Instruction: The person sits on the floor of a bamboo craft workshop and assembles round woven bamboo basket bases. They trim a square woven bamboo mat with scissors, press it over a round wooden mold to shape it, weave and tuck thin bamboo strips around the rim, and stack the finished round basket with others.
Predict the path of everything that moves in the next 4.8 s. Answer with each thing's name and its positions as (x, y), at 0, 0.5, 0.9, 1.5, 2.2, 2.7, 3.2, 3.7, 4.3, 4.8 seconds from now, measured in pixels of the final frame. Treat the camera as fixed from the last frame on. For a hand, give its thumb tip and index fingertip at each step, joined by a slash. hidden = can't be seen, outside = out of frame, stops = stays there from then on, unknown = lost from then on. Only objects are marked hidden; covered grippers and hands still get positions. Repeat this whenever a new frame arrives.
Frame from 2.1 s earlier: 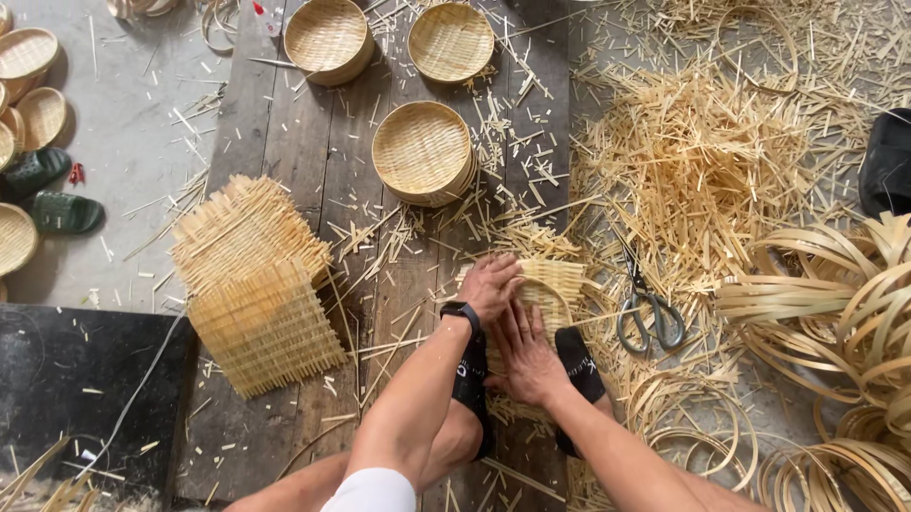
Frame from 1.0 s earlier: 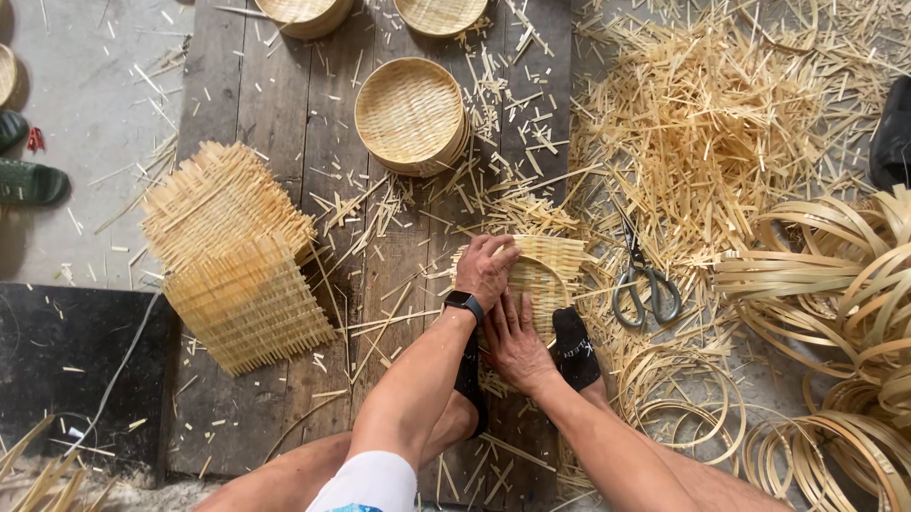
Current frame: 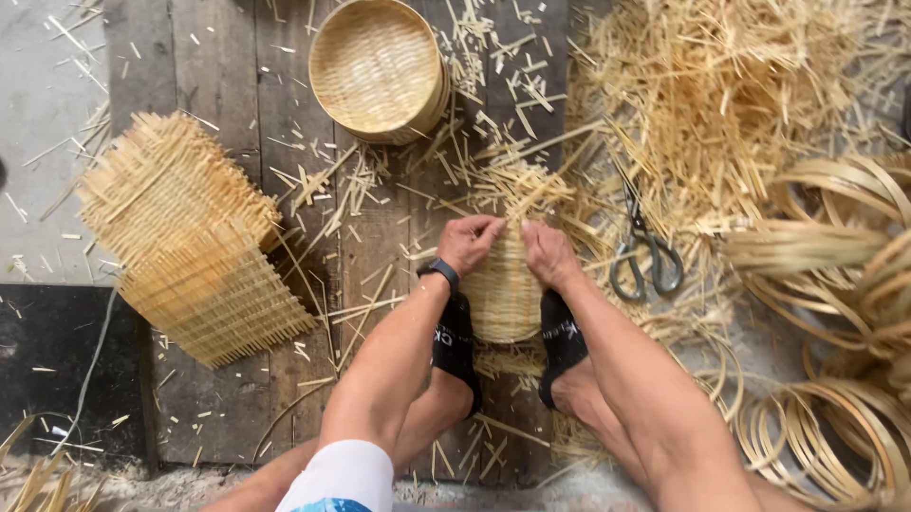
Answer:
woven bamboo mat with round rim: (505, 284) (528, 265) (508, 283) (502, 284) (496, 290) (496, 291) (496, 286) stops
round wooden mold: hidden (509, 246) (498, 281) (505, 280) (507, 286) (506, 288) (505, 285) (506, 289) (498, 288) (497, 288)
large metal scissors: (641, 238) (641, 238) (635, 231) (614, 295) (584, 272) (586, 274) (584, 268) (568, 272) (573, 268) (571, 265)
left hand: (506, 226)/(501, 222) (519, 285)/(519, 274) (509, 313)/(473, 268) (522, 321)/(519, 249) (518, 317)/(520, 250) (514, 327)/(522, 259) (537, 311)/(498, 249) (524, 329)/(526, 260) (507, 331)/(519, 267) (523, 321)/(497, 255)
right hand: (528, 224)/(522, 233) (711, 285)/(724, 285) (621, 277)/(652, 256) (601, 315)/(631, 306) (606, 267)/(618, 270) (606, 274)/(624, 275) (599, 276)/(617, 272) (594, 280)/(612, 266) (594, 273)/(607, 263) (591, 276)/(615, 261)

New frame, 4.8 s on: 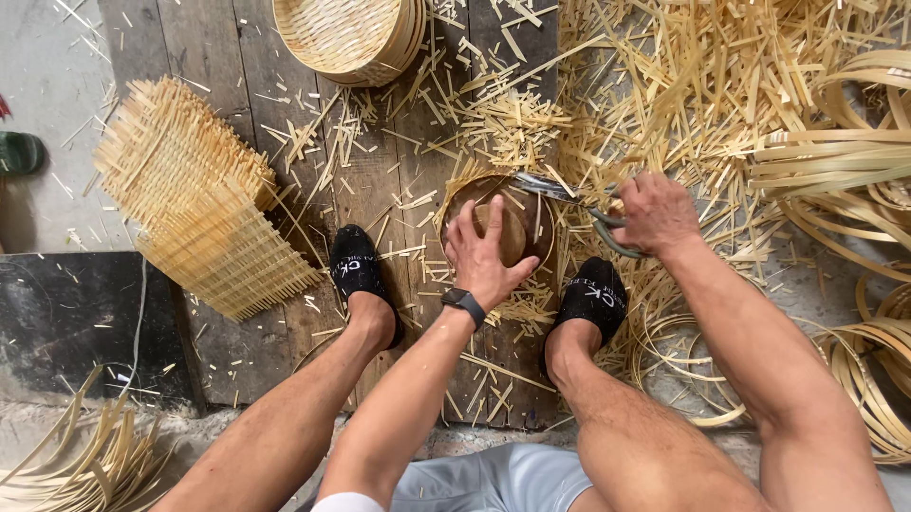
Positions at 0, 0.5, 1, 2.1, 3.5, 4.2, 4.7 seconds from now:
woven bamboo mat with round rim: (495, 228) (500, 230) (501, 236) (517, 242) (514, 231) (478, 211) (469, 179)
round wooden mold: (500, 230) (505, 232) (506, 237) (516, 249) (514, 228) (587, 237) (571, 256)
large metal scissors: (584, 202) (575, 208) (571, 204) (667, 162) stops
left hand: (531, 265)/(497, 194) (526, 266)/(510, 191) (511, 281)/(527, 207) (515, 182)/(505, 184) (486, 261)/(488, 258) (422, 187)/(432, 190) (499, 235)/(505, 217)
right hand: (609, 214)/(637, 195) (599, 223)/(631, 198) (608, 217)/(635, 203) (565, 227)/(570, 224) (562, 253)/(563, 252) (629, 247)/(601, 223) (629, 283)/(587, 252)

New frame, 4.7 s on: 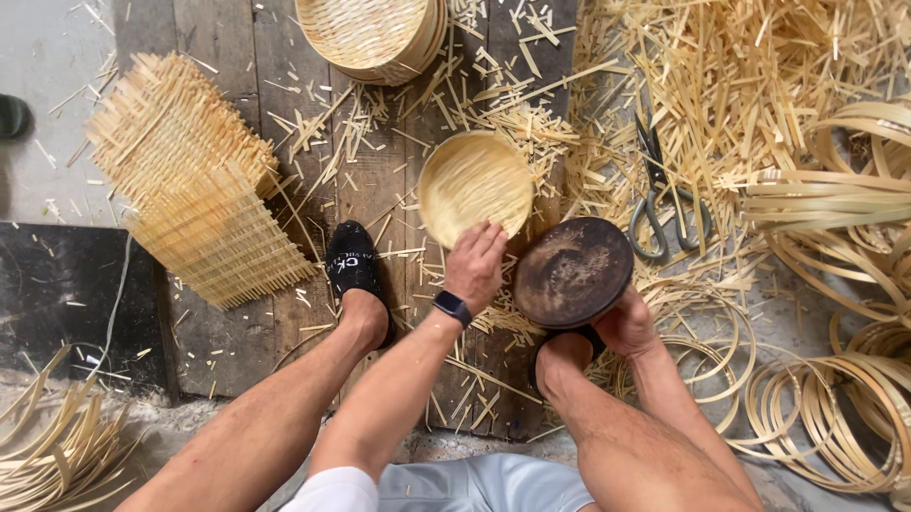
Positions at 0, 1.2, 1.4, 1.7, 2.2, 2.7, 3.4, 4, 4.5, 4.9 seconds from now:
woven bamboo mat with round rim: (475, 188) (361, 10) stops
woven bamboo mat: (221, 239) (221, 239) (221, 239) (261, 266) (244, 276) (289, 205) (508, 242) stops
round wooden mold: (572, 272) (526, 241) (512, 232) (511, 230) (510, 230) (508, 235) hidden hidden hidden hidden
thin bamboo ring: hidden hidden hidden hidden hidden hidden hidden hidden (713, 363) (692, 269)
left hand: (498, 244)/(505, 227) (371, 109)/(345, 54) (256, 197)/(200, 139) (233, 205)/(244, 189) (272, 233)/(273, 191) (278, 188)/(287, 172) (455, 239)/(448, 228) (452, 247)/(443, 233) (413, 225)/(388, 210) (564, 228)/(565, 197)
right hand: (624, 302)/(584, 268) (563, 265)/(562, 254) (550, 262)/(546, 256) (547, 262)/(543, 266) (545, 263)/(541, 270) (587, 251)/(601, 228) (563, 228)/(576, 213) (571, 249)/(589, 227) (772, 338)/(770, 335) (833, 256)/(840, 248)

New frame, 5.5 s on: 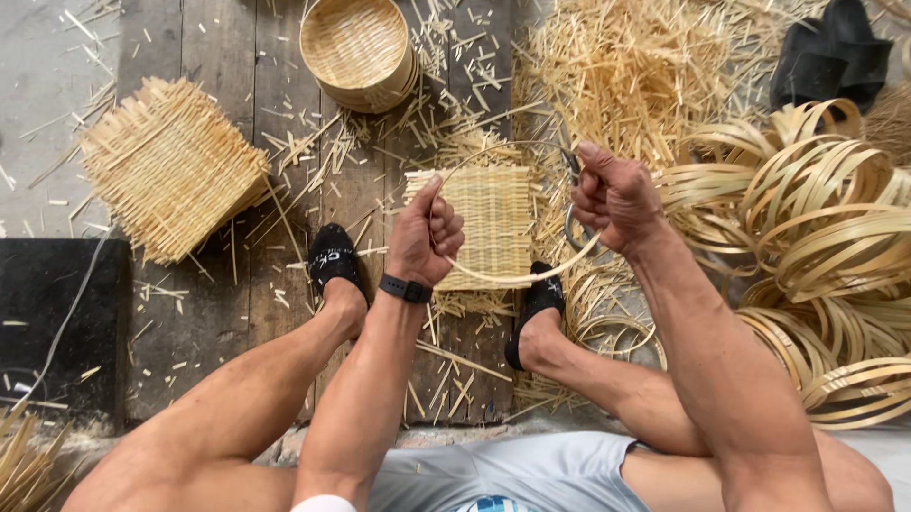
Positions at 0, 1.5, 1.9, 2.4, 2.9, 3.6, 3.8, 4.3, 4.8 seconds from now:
woven bamboo mat: (473, 228) (473, 228) (473, 228) (473, 228) (473, 228) (466, 222) (477, 207) (478, 219) (467, 233)
thin bamboo ring: (512, 213) (471, 220) (468, 239) (465, 237) (469, 235) (467, 237) (478, 230) (476, 240) (465, 250)
left hand: (432, 175)/(432, 211) (417, 200)/(416, 201) (418, 236)/(413, 234) (417, 234)/(412, 231) (423, 232)/(416, 228) (421, 233)/(414, 221) (469, 197)/(467, 187) (465, 192)/(465, 194) (464, 193)/(462, 194)
right hand: (585, 147)/(593, 188) (523, 212)/(530, 202) (514, 232)/(516, 220) (512, 230)/(516, 219) (514, 226)/(519, 214) (494, 231)/(505, 202) (440, 291)/(439, 228) (457, 242)/(465, 213) (477, 191)/(481, 214)

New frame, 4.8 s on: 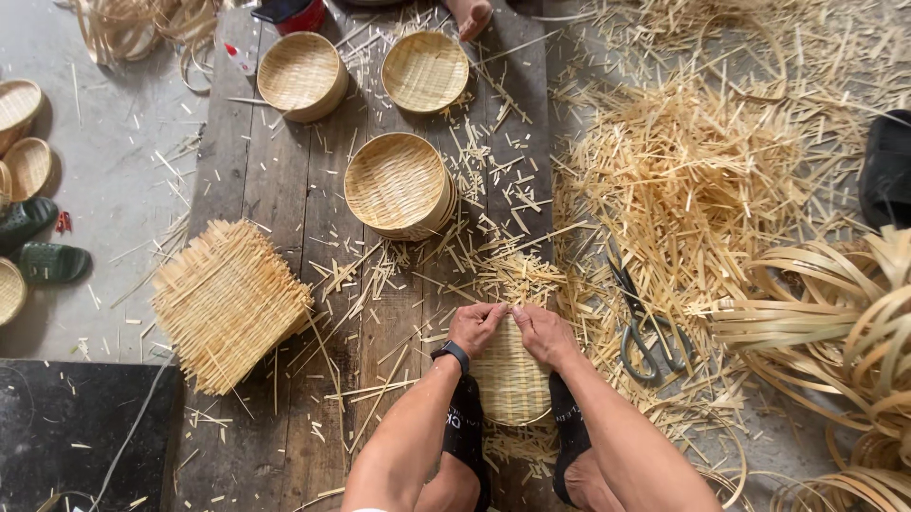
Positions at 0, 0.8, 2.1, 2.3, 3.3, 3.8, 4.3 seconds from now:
woven bamboo mat: (510, 367) (501, 367) (518, 352) (519, 347) (521, 349) (522, 355) (517, 357)
round wooden mold: hidden (496, 365) (513, 355) (516, 350) (524, 350) (526, 353) (523, 358)
large metal scissors: (643, 320) (634, 313) (623, 398) (607, 401) (612, 360) (599, 347) (583, 348)
thin bamboo ring: (510, 370) (496, 366) (513, 356) (515, 352) (521, 353) (522, 357) (517, 359)
left hand: (507, 309)/(505, 308) (504, 440)/(502, 404) (546, 364)/(490, 329) (554, 356)/(490, 328) (555, 369)/(507, 320) (545, 383)/(525, 319) (535, 393)/(543, 333)
right hand: (521, 307)/(526, 328) (635, 354)/(657, 339) (613, 420)/(640, 392) (600, 421)/(631, 396) (618, 355)/(634, 358) (614, 357)/(631, 346) (601, 355)/(617, 339)

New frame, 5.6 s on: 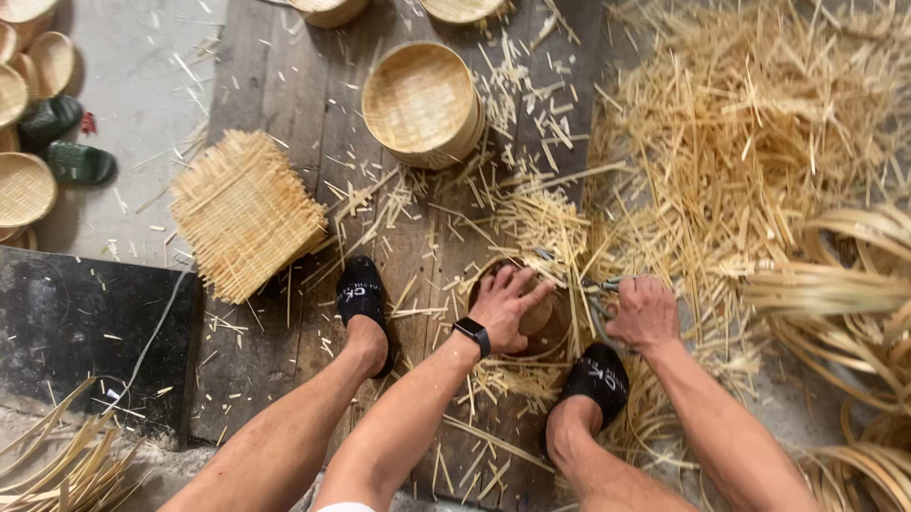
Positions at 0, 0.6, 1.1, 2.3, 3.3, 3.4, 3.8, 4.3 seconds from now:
large metal scissors: (591, 290) (606, 302) (597, 296) (631, 283) (680, 272) stops
left hand: (521, 344)/(554, 282) (525, 346)/(550, 289) (548, 352)/(550, 284) (535, 364)/(557, 310) (542, 266)/(528, 254) (516, 270)/(500, 250) (483, 296)/(475, 295) (509, 326)/(512, 327)
right hand: (615, 304)/(630, 298) (619, 311)/(641, 301) (629, 307)/(633, 294) (644, 306)/(664, 308) (568, 316)/(573, 322) (562, 323)/(568, 326) (566, 325)/(566, 325) (563, 322)/(556, 332)

